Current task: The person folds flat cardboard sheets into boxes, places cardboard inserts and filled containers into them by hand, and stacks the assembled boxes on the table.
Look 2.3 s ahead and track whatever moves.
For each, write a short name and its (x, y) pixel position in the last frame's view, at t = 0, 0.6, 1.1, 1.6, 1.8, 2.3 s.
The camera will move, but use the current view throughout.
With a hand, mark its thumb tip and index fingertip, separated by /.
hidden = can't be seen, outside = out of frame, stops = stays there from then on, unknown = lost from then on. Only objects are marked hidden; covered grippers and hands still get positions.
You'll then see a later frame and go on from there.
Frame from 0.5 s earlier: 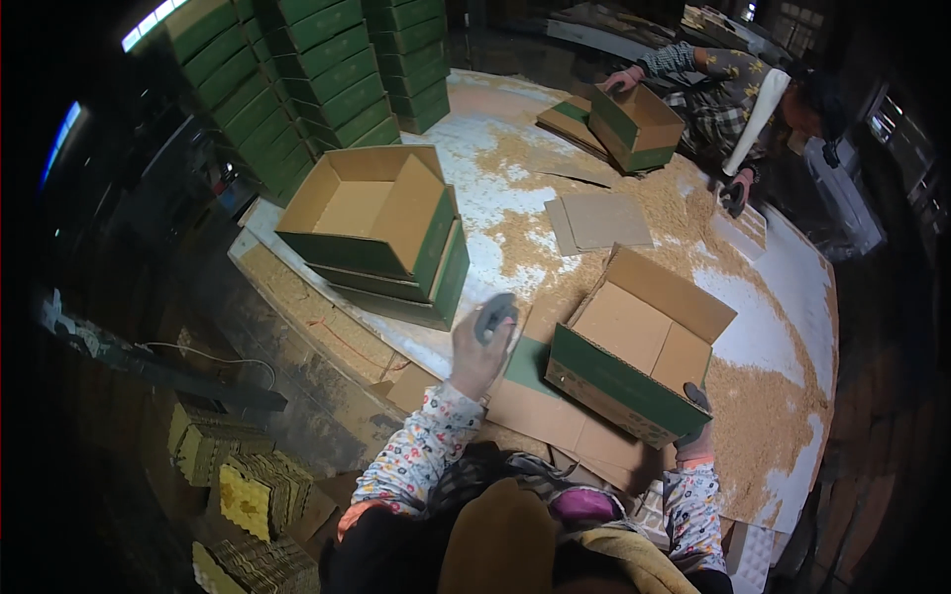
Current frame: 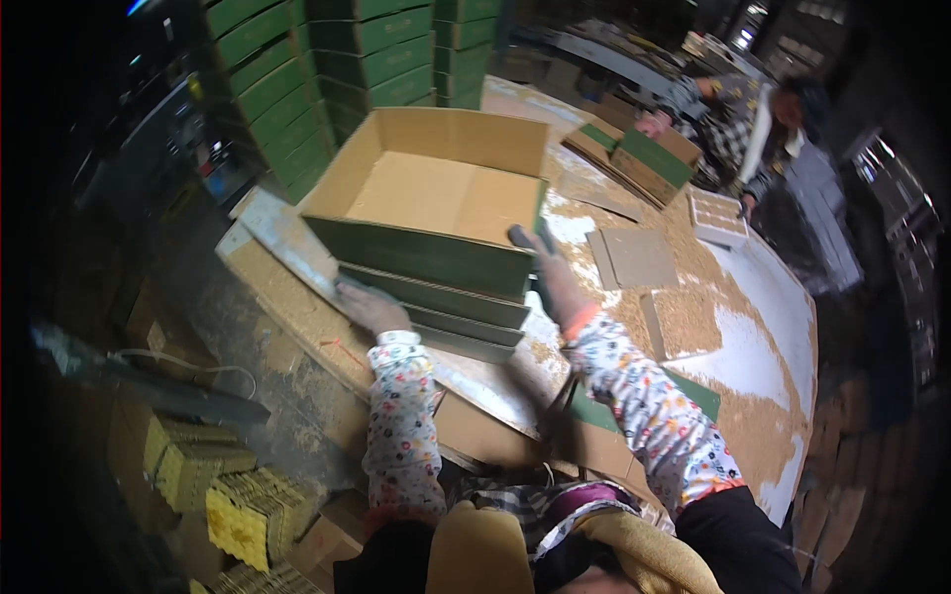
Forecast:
green and brown foldable box blank: (612, 431) (642, 415) (679, 426) (692, 401) (709, 404) (702, 410)
left hand: (364, 275)/(362, 266) (607, 436)/(585, 389) (630, 429)/(631, 387) (651, 346)/(643, 348) (688, 362)/(654, 354) (682, 411)/(663, 401)
right hand: (545, 243)/(550, 226) (707, 464)/(706, 459) (744, 475)/(740, 463) (769, 431)/(764, 427) (762, 442)/(763, 435) (762, 397)/(769, 391)

